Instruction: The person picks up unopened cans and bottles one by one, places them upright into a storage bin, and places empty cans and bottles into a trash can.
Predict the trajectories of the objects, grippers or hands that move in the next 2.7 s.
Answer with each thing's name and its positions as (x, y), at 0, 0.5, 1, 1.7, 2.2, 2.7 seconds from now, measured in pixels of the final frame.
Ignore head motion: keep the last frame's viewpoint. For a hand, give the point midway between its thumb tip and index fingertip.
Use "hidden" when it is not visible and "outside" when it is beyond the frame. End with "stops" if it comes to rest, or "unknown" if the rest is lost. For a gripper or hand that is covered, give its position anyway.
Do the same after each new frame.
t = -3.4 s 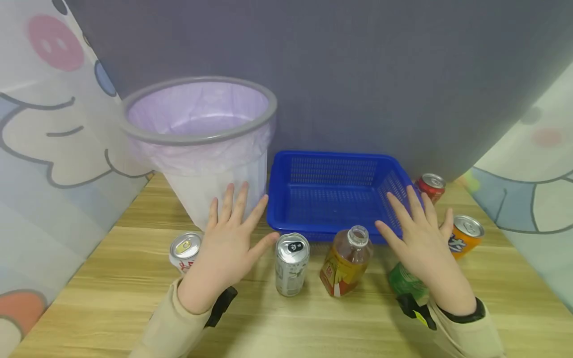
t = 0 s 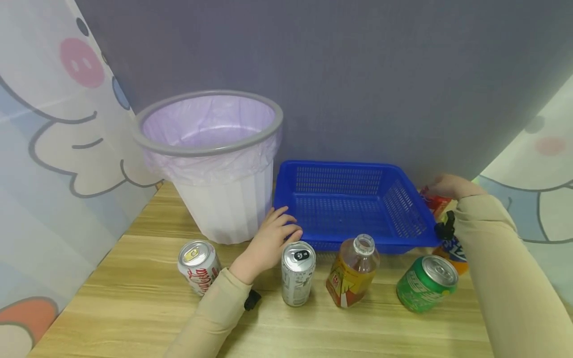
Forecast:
red soda can: hidden hidden hidden (435, 203) (440, 194) (435, 174)

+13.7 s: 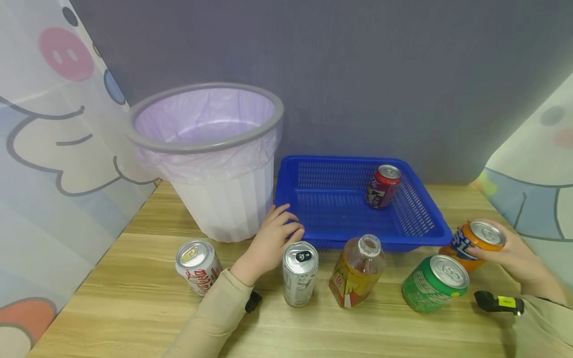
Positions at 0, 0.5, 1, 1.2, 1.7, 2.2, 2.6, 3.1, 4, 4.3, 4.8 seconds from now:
orange Fanta can: (473, 245) (474, 244) (482, 239) (484, 237) (484, 230) (489, 216) (476, 204) (441, 196) (410, 198) (405, 197) (395, 202)
right hand: (476, 239) (478, 236) (489, 230) (492, 228) (490, 220) (498, 203) (482, 188) (447, 180) (407, 191) (401, 192) (397, 196)

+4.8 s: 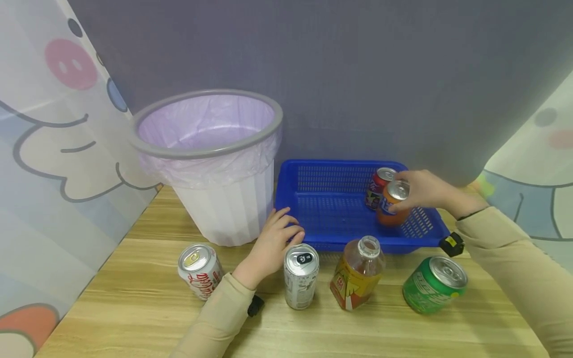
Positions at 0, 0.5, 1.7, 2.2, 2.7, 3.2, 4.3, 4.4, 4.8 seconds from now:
right hand: (395, 198) (394, 206) (394, 208) (396, 206) (400, 204) (412, 201) (437, 220) (438, 221) (446, 226)

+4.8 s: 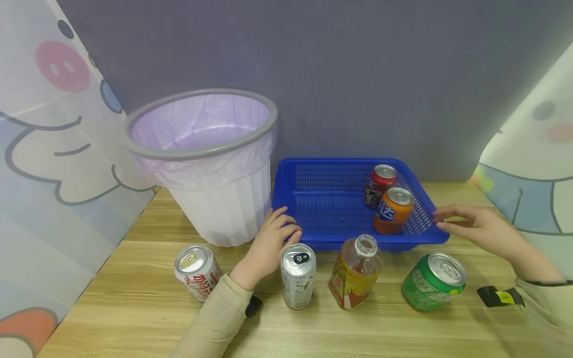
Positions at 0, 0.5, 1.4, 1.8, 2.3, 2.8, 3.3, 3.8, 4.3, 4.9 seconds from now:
right hand: (445, 223) (449, 227) (467, 241) (463, 256) (458, 261) (450, 268) (441, 283) stops

